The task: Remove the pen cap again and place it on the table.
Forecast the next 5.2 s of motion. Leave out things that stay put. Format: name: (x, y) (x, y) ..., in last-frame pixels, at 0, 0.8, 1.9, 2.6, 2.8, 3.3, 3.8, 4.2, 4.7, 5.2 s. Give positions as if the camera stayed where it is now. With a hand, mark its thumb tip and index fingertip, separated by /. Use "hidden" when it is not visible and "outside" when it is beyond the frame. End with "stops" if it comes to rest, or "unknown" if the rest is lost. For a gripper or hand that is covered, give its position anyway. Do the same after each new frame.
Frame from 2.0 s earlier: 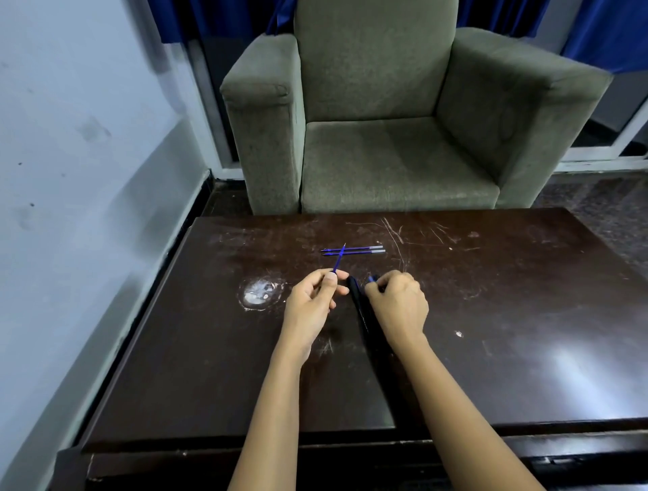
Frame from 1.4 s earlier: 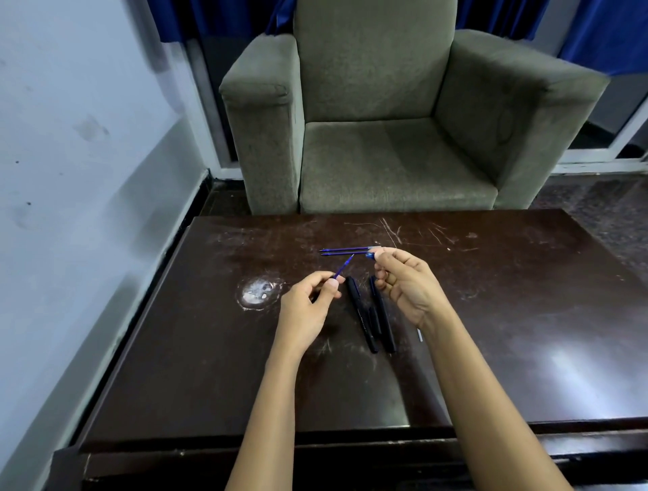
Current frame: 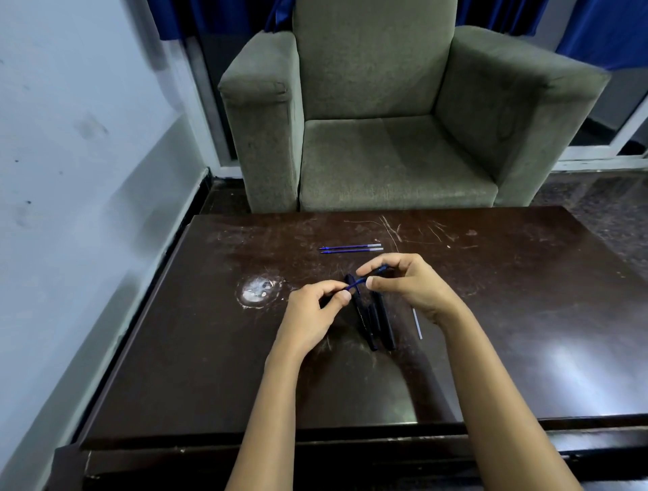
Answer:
black pen: (329, 296) (327, 295) (330, 296) (333, 295) (332, 296) (316, 284) (322, 291) (331, 288) (336, 291) (336, 287)
black pen cap: (374, 320) (374, 320) (374, 320) (374, 320) (373, 319) (372, 316) (372, 313) (382, 253) (358, 268) (356, 270)
black pen grip with blue tip: (373, 273) (355, 285) (359, 288) (361, 286) (352, 280) (333, 265) (339, 273) (347, 271) hidden hidden
left hand: (347, 290)/(353, 286) (340, 294)/(341, 284) (344, 298)/(349, 286) (344, 294)/(349, 284) (343, 294)/(346, 279) (325, 279)/(327, 274) (330, 285)/(332, 286) (337, 282)/(347, 282) (345, 285)/(355, 289) (342, 285)/(341, 279)
right hand: (366, 285)/(359, 274) (351, 292)/(351, 282) (354, 298)/(359, 285) (358, 289)/(357, 286) (355, 283)/(355, 293) (367, 314)/(367, 294) (359, 318)/(366, 303) (389, 247)/(397, 248) (358, 268)/(358, 259) (351, 269)/(350, 270)

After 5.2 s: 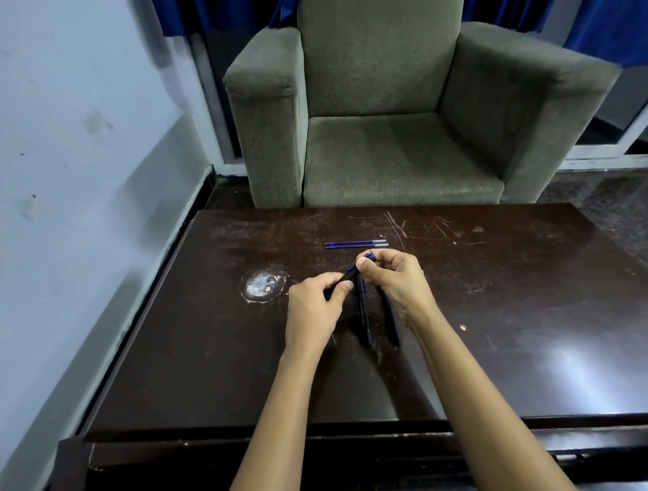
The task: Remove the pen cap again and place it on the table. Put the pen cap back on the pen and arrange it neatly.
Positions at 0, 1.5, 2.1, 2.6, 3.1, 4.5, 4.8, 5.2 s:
black pen: (342, 280) (375, 287) (378, 317) stops
black pen: (364, 311) (364, 311) (355, 286) (334, 274) (353, 278) (346, 277) (339, 282) (337, 286)
black pen cap: hidden hidden (353, 279) (339, 259) (363, 258) (349, 310) stops
black pen grip with blue tip: hidden hidden hidden hidden hidden (359, 258) (358, 274) (356, 272)
left hand: (347, 279)/(347, 273) (358, 301)/(354, 303) (331, 294)/(340, 297) (328, 268)/(344, 285) (360, 268)/(373, 276) (350, 269)/(361, 293) (347, 279)/(348, 282) (338, 290)/(335, 285)
right hand: (357, 263)/(355, 263) (377, 284)/(383, 284) (370, 298)/(365, 295) (342, 262)/(344, 276) (360, 260)/(348, 259) (350, 259)/(349, 267) (362, 267)/(351, 265) (347, 289)/(347, 287)

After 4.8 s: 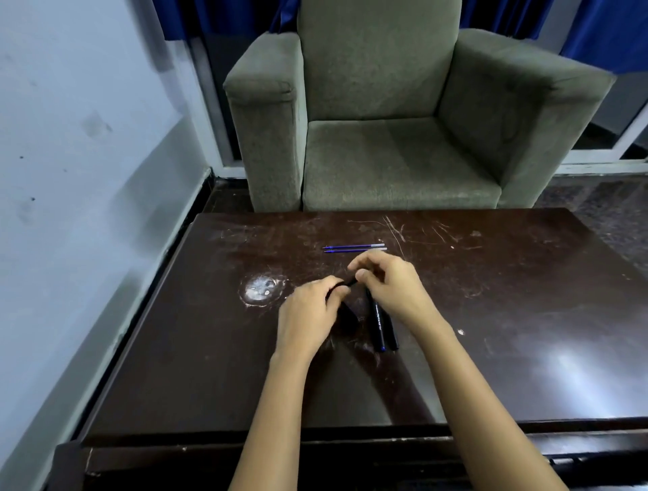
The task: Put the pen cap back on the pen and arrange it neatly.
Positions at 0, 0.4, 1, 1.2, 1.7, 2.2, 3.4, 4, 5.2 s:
black pen: (338, 289) (336, 292) (332, 284) (334, 287) (336, 287) (340, 290) (330, 289) (324, 296) (310, 291)
black pen grip with blue tip: (356, 278) (354, 277) (351, 275) (352, 276) (356, 281) (359, 285) (362, 275) (412, 250) (339, 249)
blue ink refill: hidden hidden hidden hidden hidden hidden (350, 261) (382, 254) (346, 247)
left hand: (346, 284)/(347, 287) (337, 295)/(334, 290) (335, 281)/(334, 285) (340, 287)/(340, 280) (339, 286)/(340, 278) (344, 288)/(346, 284) (338, 277)/(354, 281) (335, 284)/(347, 292) (320, 281)/(333, 285)
right hand: (361, 272)/(350, 270) (346, 293)/(346, 292) (339, 280)/(341, 255) (352, 278)/(354, 275) (340, 292)/(350, 267) (356, 276)/(360, 289) (338, 275)/(338, 285) (389, 243)/(390, 248) (348, 246)/(349, 242)

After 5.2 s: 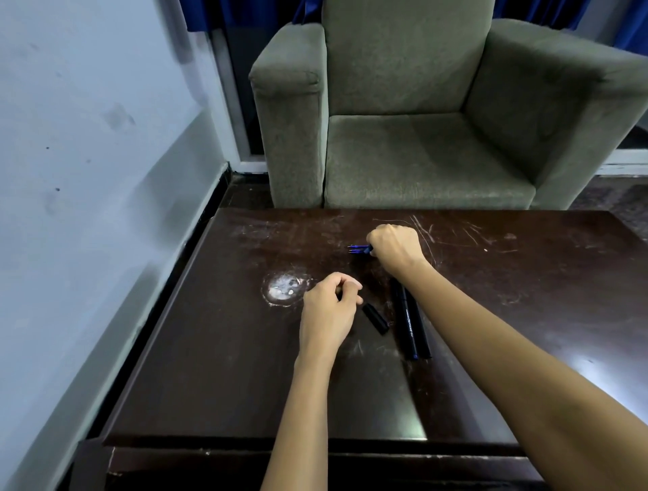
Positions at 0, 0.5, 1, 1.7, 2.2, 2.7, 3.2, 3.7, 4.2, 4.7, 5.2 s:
black pen: (339, 293) (340, 292) (337, 292) (339, 295) (347, 294) (363, 291) (363, 291) (360, 291) (346, 283) (349, 291) (351, 292)
black pen grip with blue tip: (369, 249) (369, 247) (381, 242) (383, 300) (383, 300) (383, 300) (383, 300) (383, 300) (372, 296) (407, 259) (403, 262)
black ink refill: hidden hidden hidden hidden (444, 302) (437, 249) (423, 247) (394, 261) (366, 259) (376, 269) (376, 274)
left hand: (349, 283)/(363, 288) (350, 281)/(363, 286) (347, 281)/(361, 285) (347, 282)/(361, 285) (354, 283)/(365, 284) (374, 281)/(389, 277) (376, 283)/(390, 278) (370, 283)/(381, 273) (351, 274)/(367, 270) (358, 281)/(374, 277) (361, 286)/(376, 282)
right hand: (374, 246)/(376, 242) (378, 245)/(374, 242) (387, 246)/(382, 242) (413, 272)/(410, 266) (458, 318)/(465, 315) (419, 257)/(417, 254) (407, 257)/(400, 256) (381, 278)/(374, 263) (383, 297)/(382, 296) (412, 264)/(403, 254) (408, 266)/(397, 257)

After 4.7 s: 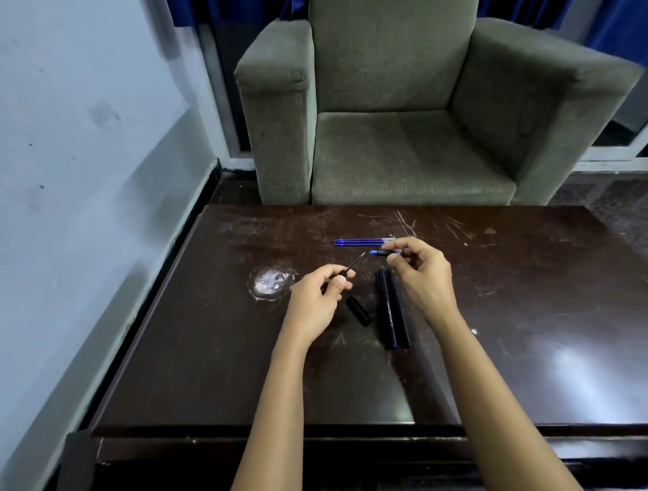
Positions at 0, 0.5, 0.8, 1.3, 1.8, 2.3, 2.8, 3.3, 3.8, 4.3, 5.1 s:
black pen: (331, 284) (333, 286) (335, 288) (336, 287) (340, 290) (344, 289) (343, 288) (343, 287) (338, 286) (323, 278) (344, 281)
black pen cap: (358, 311) (358, 311) (358, 311) (358, 311) (358, 311) (358, 311) (358, 311) (358, 311) (358, 311) (355, 304) (383, 252)
black pen grip with blue tip: (386, 253) (382, 255) (374, 266) (363, 275) (364, 286) (371, 286) (366, 287) (364, 284) (349, 273) (335, 263) (358, 268)
black ink refill: (354, 262) (354, 267) (353, 279) hidden hidden hidden hidden hidden hidden hidden hidden
left hand: (340, 275)/(355, 271) (342, 279)/(357, 275) (346, 282)/(357, 277) (347, 284)/(354, 274) (349, 291)/(357, 280) (348, 290)/(357, 281) (346, 289)/(358, 282) (344, 286)/(355, 279) (325, 287)/(340, 274) (324, 278)/(332, 275) (346, 280)/(355, 277)
right hand: (392, 257)/(383, 248) (388, 260)/(378, 251) (388, 269)/(370, 262) (369, 273)/(361, 270) (360, 282)/(363, 289) (357, 293)/(364, 283) (360, 279)/(369, 292) (359, 286)/(358, 282) (347, 274)/(353, 300) (345, 308)/(361, 295) (383, 251)/(388, 245)

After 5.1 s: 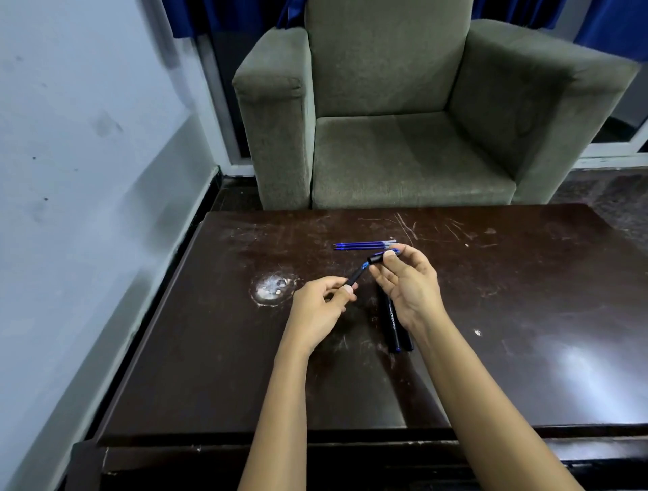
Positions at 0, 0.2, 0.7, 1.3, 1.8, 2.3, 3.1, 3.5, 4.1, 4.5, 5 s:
black pen: (345, 284) (349, 282) (349, 281) (360, 284) (373, 300) (379, 302) (380, 311) stops
black pen cap: (384, 255) (378, 257) (365, 260) (370, 262) hidden hidden hidden hidden hidden hidden hidden
bunch of blue ink refills: (364, 246) (364, 246) (364, 246) (364, 246) (364, 246) (364, 246) (364, 246) (363, 245) (379, 247) (436, 280) (445, 299)
left hand: (347, 283)/(356, 280) (347, 283)/(357, 281) (353, 283)/(361, 284) (362, 285)/(363, 284) (370, 291)/(368, 300) (379, 294)/(374, 297) (370, 286)/(366, 293) (364, 284)/(365, 288) (361, 285)/(364, 288) (368, 285)/(374, 289) (374, 289)/(379, 293)
right hand: (384, 254)/(389, 248) (378, 256)/(381, 246) (363, 264)/(362, 254) (371, 267)/(370, 248) (398, 300)/(401, 289) (400, 301)/(399, 290) (419, 266)/(414, 260) (378, 241)/(366, 229) (396, 245)/(383, 243) (457, 291)/(449, 283) (458, 311)/(449, 303)

